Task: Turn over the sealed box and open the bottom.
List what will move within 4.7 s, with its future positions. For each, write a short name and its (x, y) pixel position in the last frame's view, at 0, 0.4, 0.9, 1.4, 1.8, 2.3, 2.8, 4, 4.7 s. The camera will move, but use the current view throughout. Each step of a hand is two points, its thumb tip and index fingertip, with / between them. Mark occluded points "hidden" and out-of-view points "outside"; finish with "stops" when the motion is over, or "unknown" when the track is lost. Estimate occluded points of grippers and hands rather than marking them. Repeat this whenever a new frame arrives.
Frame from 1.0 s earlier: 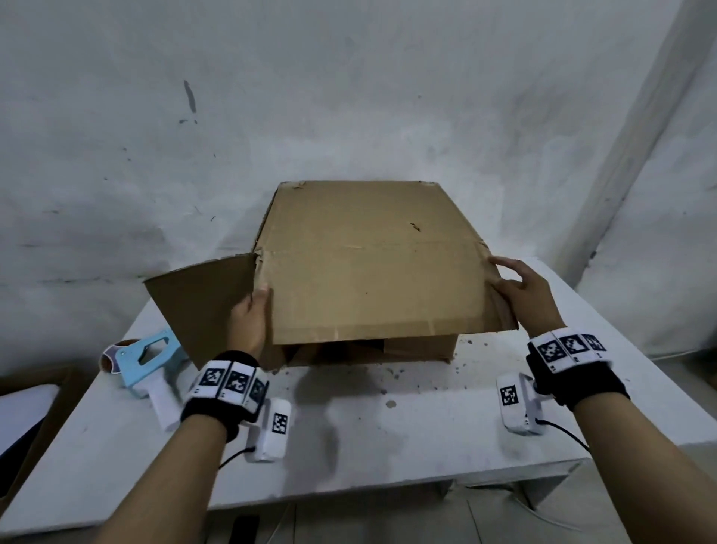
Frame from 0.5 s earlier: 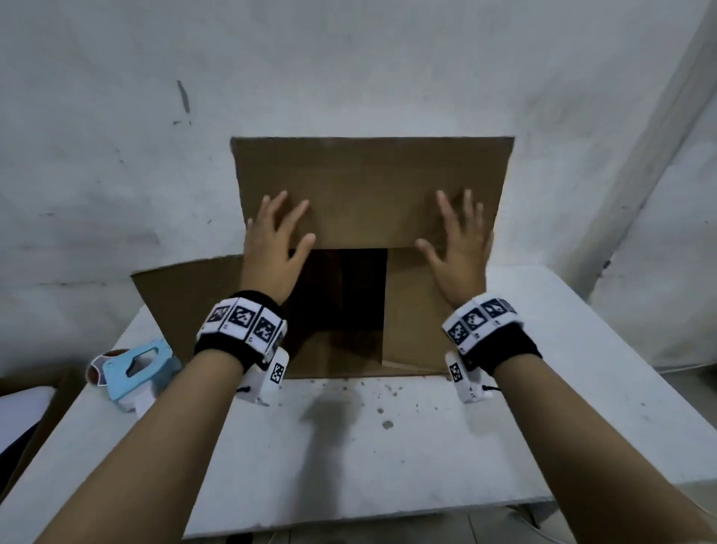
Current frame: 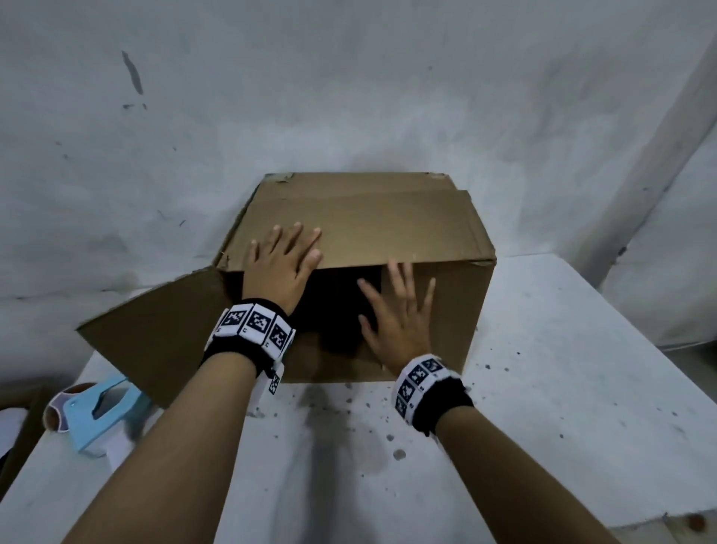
brown cardboard box: (353, 273) (356, 268) (360, 274) (358, 251) (360, 242) (366, 259) (366, 283) (453, 361) (487, 272)
left hand: (314, 251)/(315, 225) (316, 245)/(317, 221) (331, 252)/(330, 231) (258, 263)/(236, 231) (254, 269)/(231, 240) (225, 225)/(208, 162) (266, 318)/(242, 286) (362, 392)/(304, 326) (419, 297)/(374, 252)
right hand: (360, 322)/(356, 285) (388, 351)/(395, 349) (476, 302)/(540, 273) (445, 241)/(459, 217) (473, 247)/(462, 216) (496, 252)/(518, 196) (500, 312)/(504, 281) (567, 378)/(626, 320) (565, 303)/(622, 246)

